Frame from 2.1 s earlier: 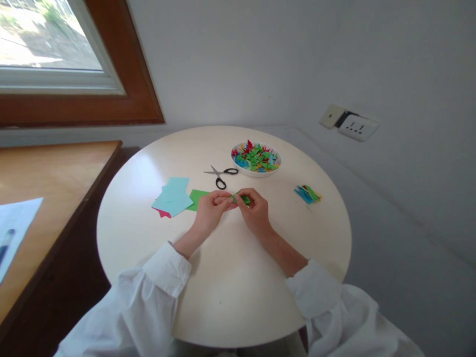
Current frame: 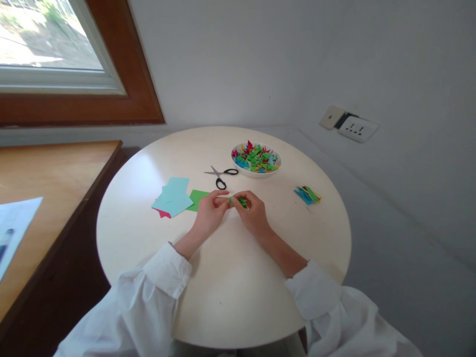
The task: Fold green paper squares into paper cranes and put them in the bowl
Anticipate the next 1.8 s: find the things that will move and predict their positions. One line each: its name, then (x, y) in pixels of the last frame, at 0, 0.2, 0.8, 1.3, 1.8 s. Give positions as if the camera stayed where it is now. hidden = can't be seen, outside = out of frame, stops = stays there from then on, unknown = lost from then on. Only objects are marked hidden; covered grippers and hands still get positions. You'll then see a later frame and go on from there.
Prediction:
folded green paper: (238, 201) (234, 198) (229, 198) (225, 200) (225, 200)

